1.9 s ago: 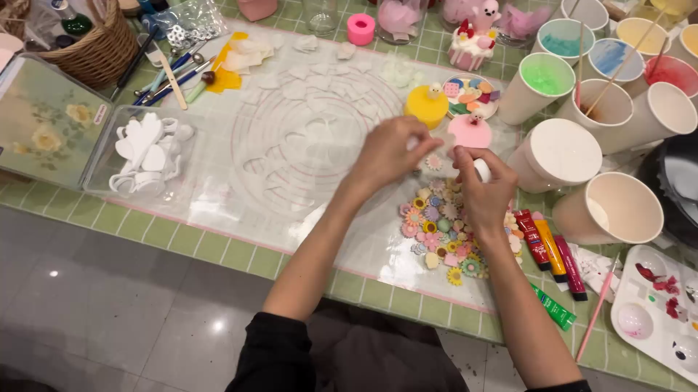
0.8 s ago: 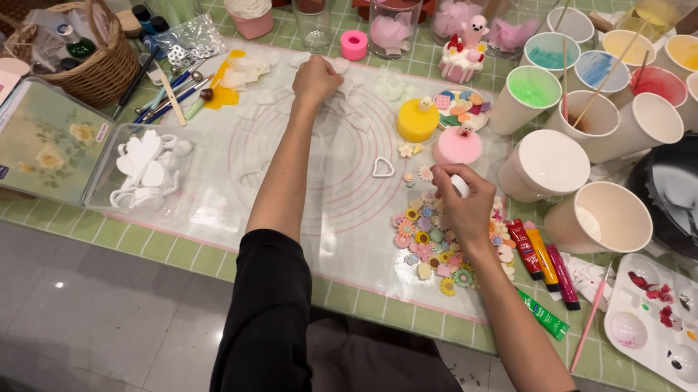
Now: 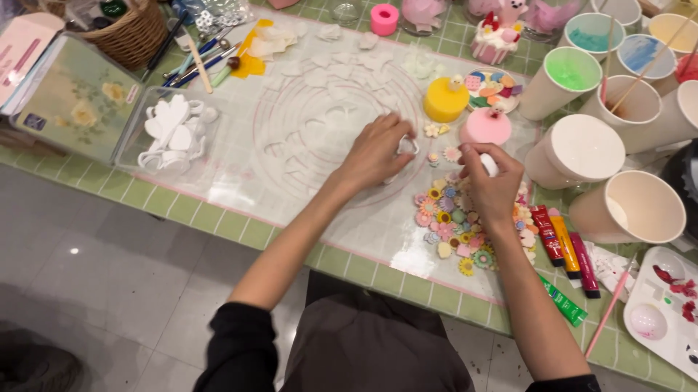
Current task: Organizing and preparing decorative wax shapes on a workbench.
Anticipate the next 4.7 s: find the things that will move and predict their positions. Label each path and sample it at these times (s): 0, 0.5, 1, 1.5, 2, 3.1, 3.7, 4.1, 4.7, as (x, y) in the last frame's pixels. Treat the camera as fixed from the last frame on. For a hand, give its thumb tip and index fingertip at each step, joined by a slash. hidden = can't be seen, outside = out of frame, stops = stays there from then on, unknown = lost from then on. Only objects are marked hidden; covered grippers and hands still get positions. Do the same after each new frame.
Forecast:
white petal-shaped outline cutter: (407, 146) (328, 115) (269, 129) (266, 130) (270, 125) (270, 124) (268, 125) (272, 132) (271, 133)
white petal mold, cupped half: (487, 164) (484, 166) (372, 152) hidden hidden hidden hidden hidden hidden
left hand: (408, 167)/(414, 144) (334, 122)/(327, 105) (280, 132)/(267, 117) (263, 134)/(264, 119) (260, 127)/(262, 120) (261, 131)/(262, 130) (262, 129)/(262, 127) (275, 145)/(259, 133) (272, 145)/(272, 125)
right hand: (466, 148)/(462, 149) (461, 150)/(461, 139) (346, 151)/(346, 143) (289, 130)/(283, 118) (273, 135)/(279, 119) (274, 139)/(286, 127) (271, 140)/(285, 135) (283, 161)/(284, 142) (282, 172)/(291, 156)

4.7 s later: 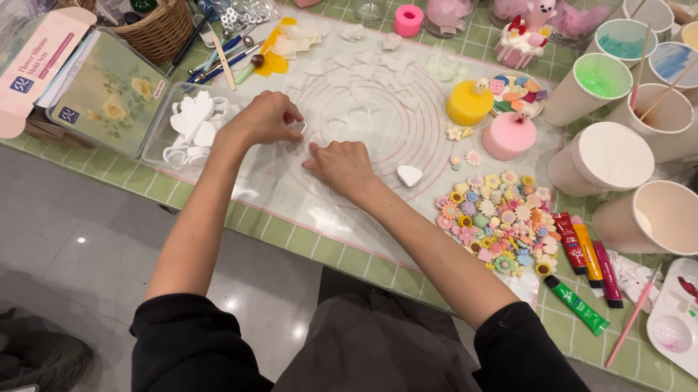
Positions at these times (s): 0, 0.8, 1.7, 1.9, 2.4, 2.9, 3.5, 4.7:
white petal-shaped outline cutter: (297, 127) (299, 127) (291, 113) (280, 106) hidden hidden hidden hidden
left hand: (297, 139)/(297, 120) (297, 142)/(297, 121) (287, 126)/(290, 113) (278, 114)/(283, 101) (272, 114)/(275, 112) (282, 128)/(287, 122) (298, 127)/(293, 123) (296, 128)/(293, 124)
right hand: (306, 166)/(314, 151) (305, 172)/(308, 140) (304, 171)/(308, 143) (303, 171)/(307, 143) (303, 170)/(307, 142) (304, 170)/(307, 144) (303, 170)/(306, 142) (283, 172)/(283, 143)

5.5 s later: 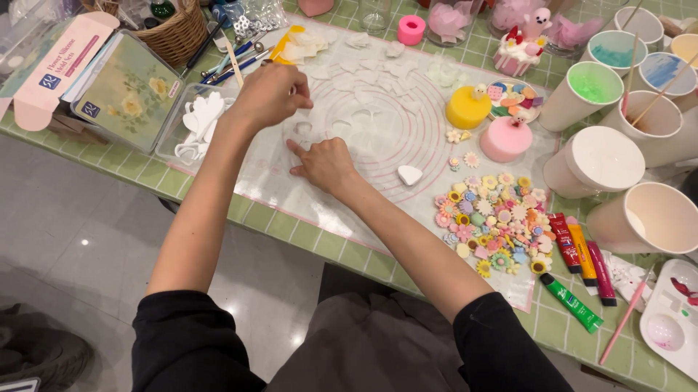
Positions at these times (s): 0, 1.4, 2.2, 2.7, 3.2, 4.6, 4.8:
white petal mold, matching top half: (409, 174) (409, 174) hidden hidden hidden (420, 167) (468, 129)
thin translucent white wax petal: (305, 110) (494, 141) (497, 143) (505, 141) stops
left hand: (308, 105)/(302, 100) (494, 141)/(490, 141) (500, 136)/(489, 134) (509, 135)/(504, 131) (499, 136)/(495, 133) (422, 171)/(428, 157) (486, 144)/(485, 126)
right hand: (291, 174)/(290, 141) (518, 145)/(502, 140) (509, 147)/(485, 141) (513, 147)/(494, 130) (511, 148)/(502, 130) (527, 141)/(517, 128) (524, 142)/(512, 129)

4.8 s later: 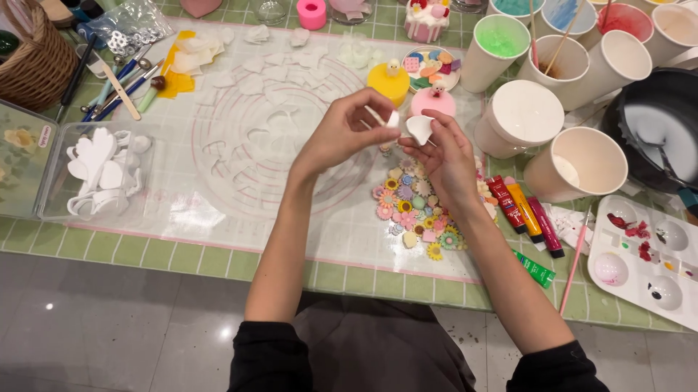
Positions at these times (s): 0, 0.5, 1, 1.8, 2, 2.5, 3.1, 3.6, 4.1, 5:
white petal mold, matching top half: (384, 119) (402, 121) (415, 130) (393, 100) (396, 102) (406, 132) (405, 131) (426, 115) stops
left hand: (397, 137)/(393, 117) (412, 135)/(410, 112) (421, 146)/(419, 125) (383, 108)/(387, 91) (385, 107)/(389, 95) (399, 127)/(406, 116) (405, 126)/(414, 112) (422, 138)/(426, 104) (422, 137)/(425, 114) (433, 152)/(427, 107)
right hand: (438, 124)/(424, 112) (435, 122)/(423, 109) (439, 123)/(431, 108) (445, 119)/(426, 108) (444, 119)/(425, 107) (436, 118)/(410, 111) (414, 131)/(406, 114) (428, 136)/(435, 103) (433, 134)/(435, 116) (433, 133)/(436, 111)

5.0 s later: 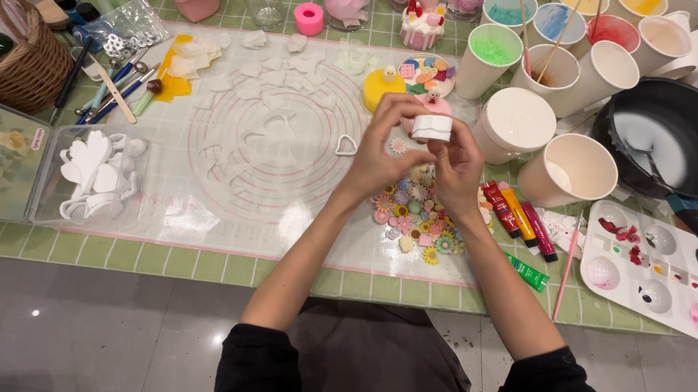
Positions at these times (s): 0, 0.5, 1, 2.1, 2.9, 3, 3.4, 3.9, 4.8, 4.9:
white petal mold, cupped half: (432, 133) (422, 143) (412, 131) (412, 140) (412, 133) (412, 132) (422, 145) (426, 148) (430, 131) (428, 137)
white petal mold, matching top half: (432, 123) (422, 137) (411, 123) (411, 134) (413, 123) (413, 122) (422, 139) (426, 142) (421, 129) (418, 129)
left hand: (434, 159)/(429, 114) (429, 153)/(420, 135) (418, 140)/(411, 122) (411, 144)/(415, 134) (410, 138)/(423, 110) (407, 135)/(415, 116) (420, 144)/(422, 132) (421, 153)/(425, 135) (429, 143)/(429, 119) (417, 133)/(420, 117)
right hand: (433, 140)/(436, 118) (427, 149)/(425, 136) (413, 141)/(421, 108) (413, 152)/(414, 145) (427, 147)/(426, 109) (428, 144)/(441, 106) (435, 144)/(422, 121) (445, 144)/(428, 128) (436, 140)/(428, 123) (443, 136)/(425, 122)

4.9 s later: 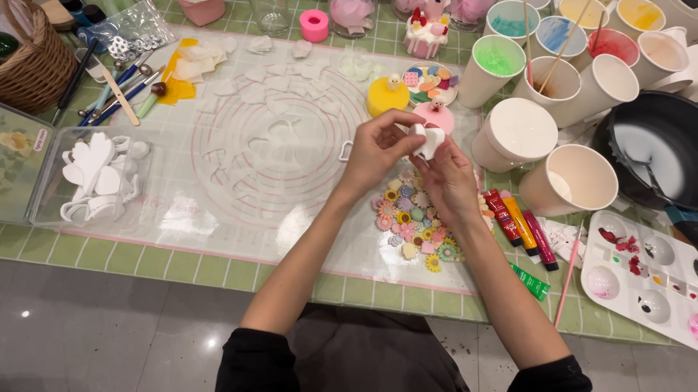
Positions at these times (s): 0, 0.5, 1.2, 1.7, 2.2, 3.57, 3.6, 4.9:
white petal mold, cupped half: (431, 144) (430, 144) (452, 168) (448, 174) (444, 172) hidden hidden hidden
white petal mold, matching top half: (421, 136) (399, 139) (375, 132) (376, 135) (381, 140) (315, 109) (304, 106) (346, 185)
thin translucent white wax petal: hidden (428, 141) (412, 134) (407, 146) (410, 149) (347, 103) (331, 101) hidden
left hand: (420, 140)/(423, 124) (422, 137)/(427, 121) (404, 132)/(400, 132) (408, 137)/(406, 144) (411, 139)/(404, 149) (341, 105)/(336, 106) (328, 100)/(321, 100) (247, 151)/(251, 143)
right hand: (446, 143)/(428, 129) (447, 145)/(427, 132) (431, 146)/(432, 140) (417, 156)/(422, 149) (417, 156)/(422, 145) (430, 146)/(422, 138) (434, 144)/(421, 141) (443, 140)/(425, 152)

